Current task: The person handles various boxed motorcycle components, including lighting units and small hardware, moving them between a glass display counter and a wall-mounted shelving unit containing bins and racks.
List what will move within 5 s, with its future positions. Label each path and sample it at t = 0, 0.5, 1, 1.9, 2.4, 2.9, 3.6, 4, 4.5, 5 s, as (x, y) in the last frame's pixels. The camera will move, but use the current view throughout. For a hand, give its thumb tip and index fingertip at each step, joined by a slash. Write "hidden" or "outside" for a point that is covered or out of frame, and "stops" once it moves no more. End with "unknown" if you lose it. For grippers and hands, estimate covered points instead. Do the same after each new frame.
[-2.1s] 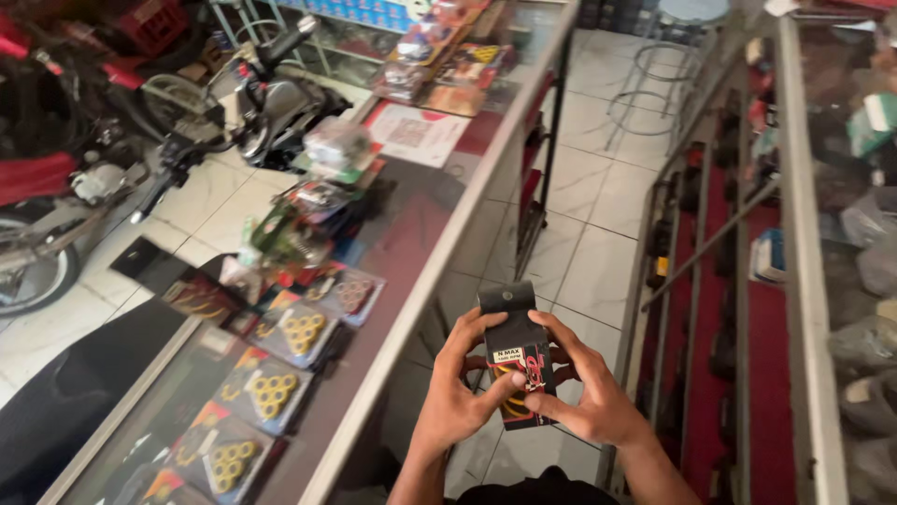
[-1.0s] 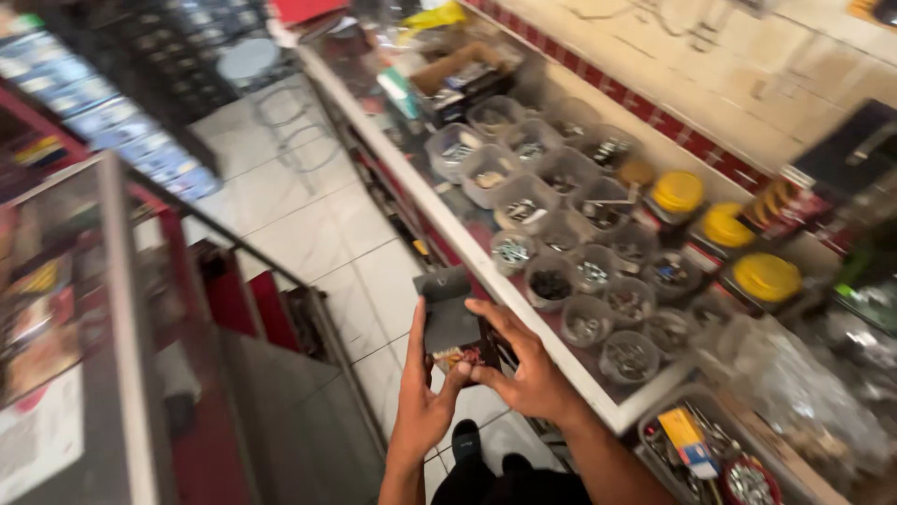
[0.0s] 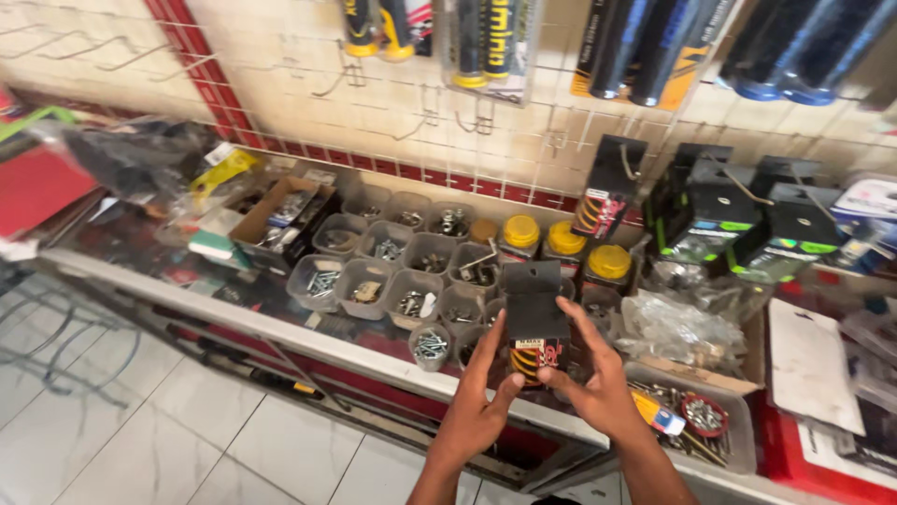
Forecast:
black NMAX spring box: (535, 331) (631, 252) (657, 222) (618, 194) (626, 186) (622, 186) (623, 198) (623, 198) (623, 198) hidden
left hand: (523, 375)/(501, 313) (618, 289)/(593, 231) (652, 251)/(621, 199) (631, 213)/(607, 165) (633, 209)/(602, 157) (626, 193)/(597, 161) (601, 215)/(567, 186) (575, 272)/(546, 227) (520, 354)/(487, 315) (460, 479)/(413, 452)
right hand: (537, 373)/(559, 301) (614, 303)/(664, 228) (643, 267)/(687, 194) (612, 248)/(648, 181) (625, 230)/(660, 177) (613, 223)/(654, 176) (613, 234)/(664, 190) (613, 281)/(636, 244) (536, 350)/(527, 321) (469, 460)/(447, 427)

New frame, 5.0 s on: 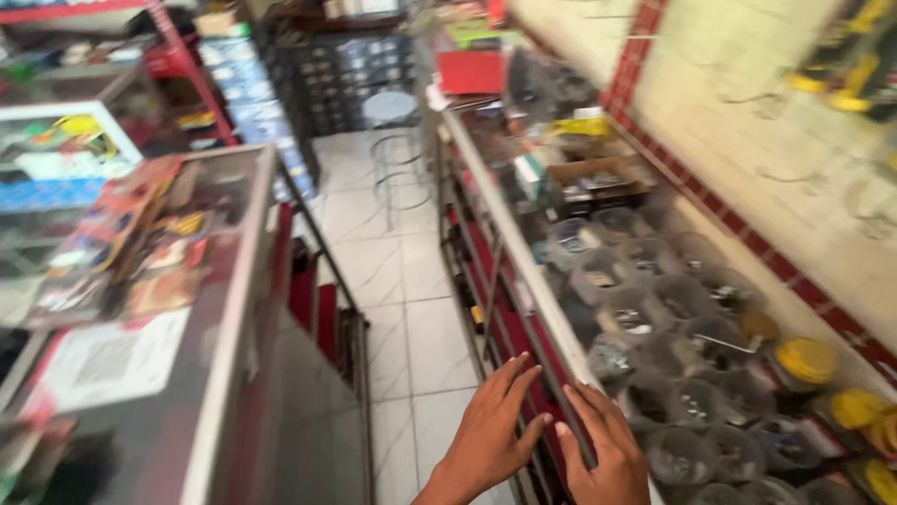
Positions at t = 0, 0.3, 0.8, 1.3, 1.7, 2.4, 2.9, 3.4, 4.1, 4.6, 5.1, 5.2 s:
left hand: (546, 421)/(535, 368) (450, 456)/(429, 406) outside outside outside outside outside outside outside outside outside outside
right hand: (561, 424)/(571, 385) (478, 471)/(478, 429) outside outside outside outside outside outside outside outside outside/(215, 491) outside/(263, 467)

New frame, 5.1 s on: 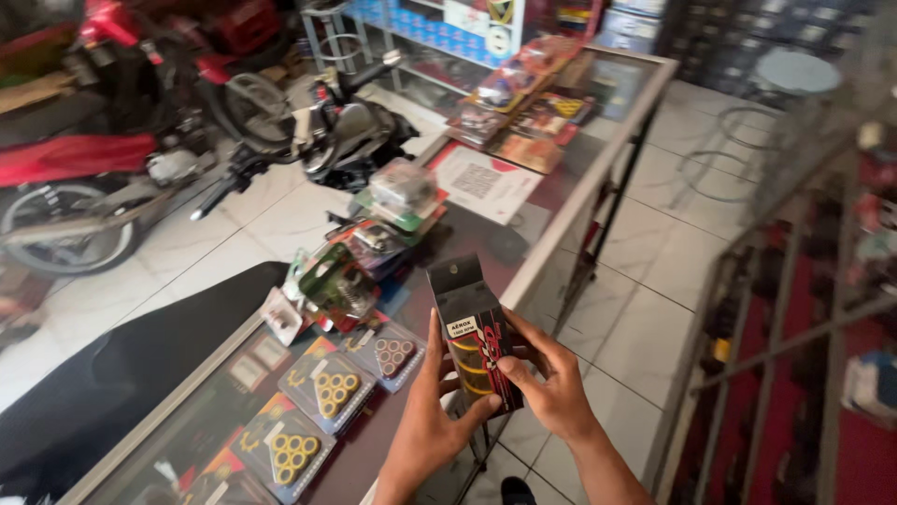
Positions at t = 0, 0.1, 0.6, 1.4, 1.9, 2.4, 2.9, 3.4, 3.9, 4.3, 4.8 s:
black AEROX spring box: (476, 337) (514, 347) (724, 445) outside outside outside outside hidden outside outside outside
left hand: (500, 400)/(429, 308) (527, 414)/(464, 318) (690, 497)/(670, 375) outside outside outside outside unknown
right hand: (499, 361)/(504, 311) (530, 373)/(540, 324) (689, 478)/(733, 427) outside outside outside outside unknown

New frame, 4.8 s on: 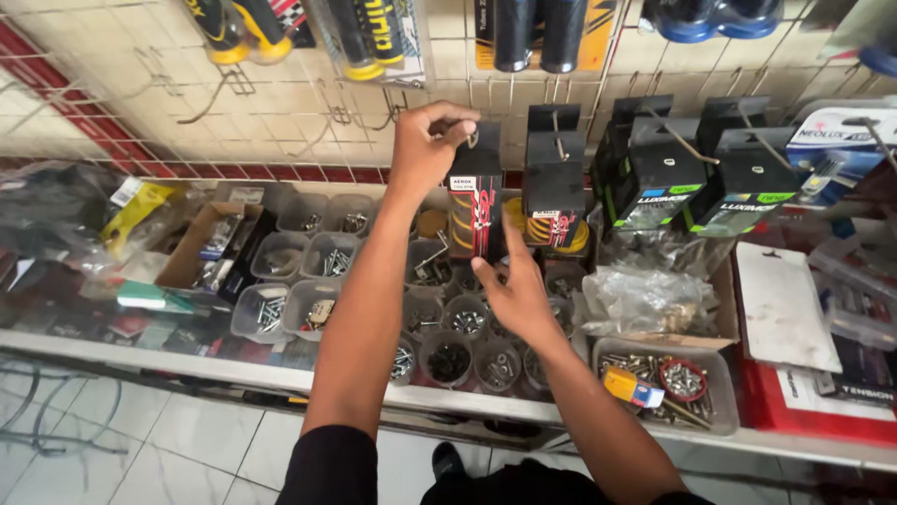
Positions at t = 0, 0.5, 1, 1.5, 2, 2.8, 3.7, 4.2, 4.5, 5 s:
black AEROX spring box: (475, 194) (479, 177) (488, 155) (486, 153) (481, 161) stops
left hand: (472, 127)/(474, 117) (465, 108)/(463, 101) (447, 109)/(444, 93) (467, 123)/(466, 104) (491, 136)/(473, 109) (503, 168)/(455, 108) (560, 209)/(518, 168) (563, 211)/(520, 171) (555, 227)/(507, 187) (472, 338)/(446, 307)
right hand: (477, 264)/(503, 211) (446, 232)/(493, 173) (455, 192)/(466, 132) (453, 192)/(475, 133) (520, 226)/(557, 187) (516, 227)/(574, 169) (642, 219)/(678, 190) (633, 219)/(657, 178) (638, 234)/(668, 190) (518, 333)/(516, 305)

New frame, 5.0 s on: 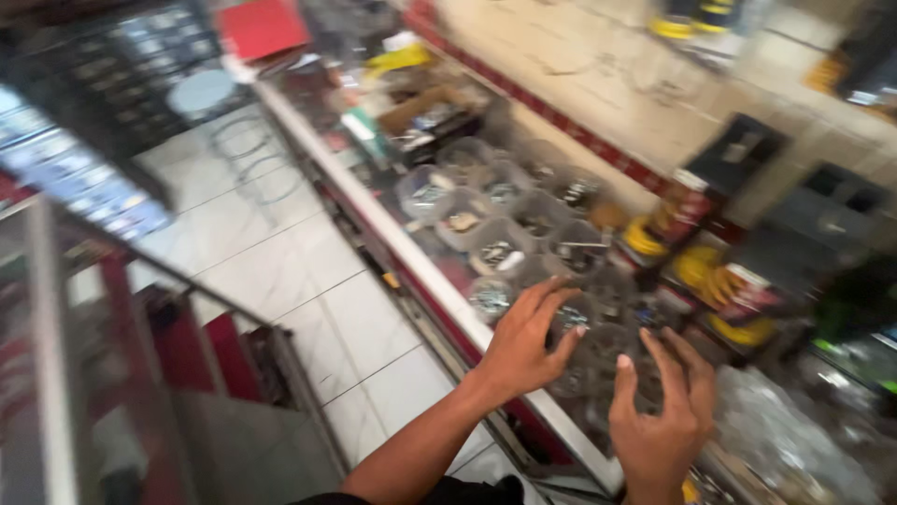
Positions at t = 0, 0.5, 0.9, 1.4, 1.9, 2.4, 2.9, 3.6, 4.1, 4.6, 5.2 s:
left hand: (579, 334)/(576, 292) (411, 395)/(396, 361) (354, 460)/(334, 428) outside outside outside outside outside outside outside outside
right hand: (628, 361)/(646, 335) (449, 377)/(452, 348) (368, 467)/(361, 434) outside/(252, 499) outside outside outside outside outside outside outside

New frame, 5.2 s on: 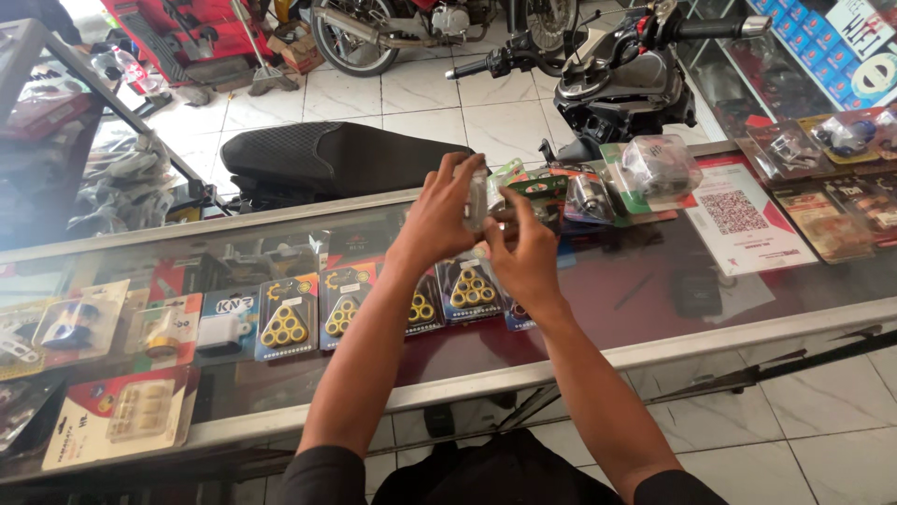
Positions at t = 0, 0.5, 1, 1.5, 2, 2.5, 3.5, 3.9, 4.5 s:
small bulb blister pack: (479, 201) (504, 239) (545, 278) (608, 340) (687, 413) outside outside outside outside
left hand: (488, 228)/(480, 152) (508, 270)/(464, 195) (533, 304)/(535, 296) (583, 362)/(591, 360) (646, 416)/(650, 420) outside outside outside outside
right hand: (487, 222)/(498, 189) (526, 248)/(521, 234) (565, 295)/(560, 284) (617, 372)/(613, 365) (676, 438)/(676, 438) outside outside outside outside

